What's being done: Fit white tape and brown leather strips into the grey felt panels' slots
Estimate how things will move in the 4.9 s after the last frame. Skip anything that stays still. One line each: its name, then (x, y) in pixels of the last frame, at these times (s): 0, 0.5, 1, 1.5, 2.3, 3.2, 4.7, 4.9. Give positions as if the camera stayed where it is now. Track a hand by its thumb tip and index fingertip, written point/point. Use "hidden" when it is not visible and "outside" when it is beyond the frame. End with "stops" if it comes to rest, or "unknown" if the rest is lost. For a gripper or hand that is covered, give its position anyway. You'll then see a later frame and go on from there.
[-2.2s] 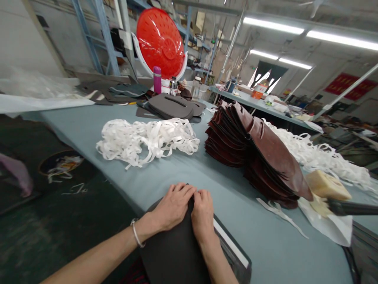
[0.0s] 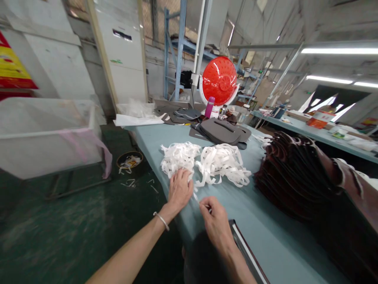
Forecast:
grey felt panel with slot: (216, 256) (216, 256) (216, 256) (216, 256) (216, 256) outside outside outside
white tape strip: (197, 198) (237, 268) outside outside outside outside outside (265, 273)
left hand: (191, 182)/(194, 175) (220, 218)/(219, 204) outside (256, 279)/(254, 279) (236, 251)/(233, 255) outside/(254, 277) (236, 243)/(235, 222) (239, 224)/(239, 209)
right hand: (203, 203)/(201, 209) outside outside outside outside outside outside outside

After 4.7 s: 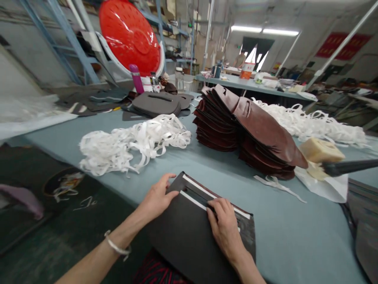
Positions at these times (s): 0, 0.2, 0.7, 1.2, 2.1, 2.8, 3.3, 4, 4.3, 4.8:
grey felt panel with slot: (198, 230) (185, 221) (189, 227) (190, 233) (186, 227) (190, 233) (196, 228) (199, 231) (197, 227) (208, 195)
white tape strip: (202, 206) (196, 194) (195, 198) (198, 202) (185, 190) (200, 207) (205, 210) (209, 212) (205, 211) (207, 204)
left hand: (175, 189)/(174, 175) (172, 175)/(172, 164) (175, 189)/(176, 183) (175, 190)/(175, 184) (176, 192)/(184, 186) (178, 194)/(188, 188) (180, 194)/(189, 191) (200, 217)/(205, 203) (190, 224)/(190, 191) (204, 188)/(208, 185)
right hand: (210, 209)/(206, 206) (213, 209)/(212, 209) (212, 213)/(214, 217) (218, 221)/(224, 223) (192, 197)/(187, 192) (222, 236)/(213, 222) (230, 247)/(223, 235) (235, 246)/(223, 231) (236, 243)/(227, 236) unknown

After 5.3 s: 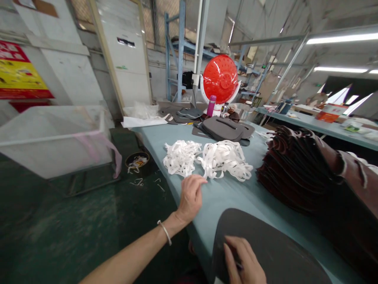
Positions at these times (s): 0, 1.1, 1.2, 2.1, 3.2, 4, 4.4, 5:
grey felt panel with slot: hidden (274, 272) (274, 272) (274, 272) (274, 272) (268, 263) (267, 263) (281, 265)
white tape strip: hidden (272, 283) (272, 283) (272, 283) (272, 283) (270, 276) (269, 276) (263, 252)
white tape strip: hidden (263, 273) (266, 267) outside (253, 283) outside (251, 282) (249, 255)
left hand: (200, 188)/(207, 185) (189, 176)/(191, 169) (195, 188)/(197, 178) (236, 248)/(234, 255) (216, 236)/(215, 240) (217, 246)/(223, 245) (219, 275)/(233, 258) (235, 246)/(242, 237)

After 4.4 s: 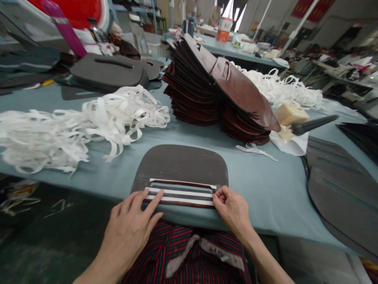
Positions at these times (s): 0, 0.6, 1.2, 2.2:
grey felt panel with slot: (181, 175) (189, 169) (183, 170) (184, 174)
white tape strip: (182, 182) (174, 171) (167, 173) (178, 180)
white tape strip: (181, 192) (174, 179) (172, 180) (183, 187)
left hand: (156, 211)/(162, 191) (160, 183)/(165, 171) (154, 182)/(154, 174) (155, 180)/(160, 172)
right hand: (217, 196)/(217, 200) (194, 187)/(189, 188) (196, 181)/(195, 185) (214, 207)/(204, 200)

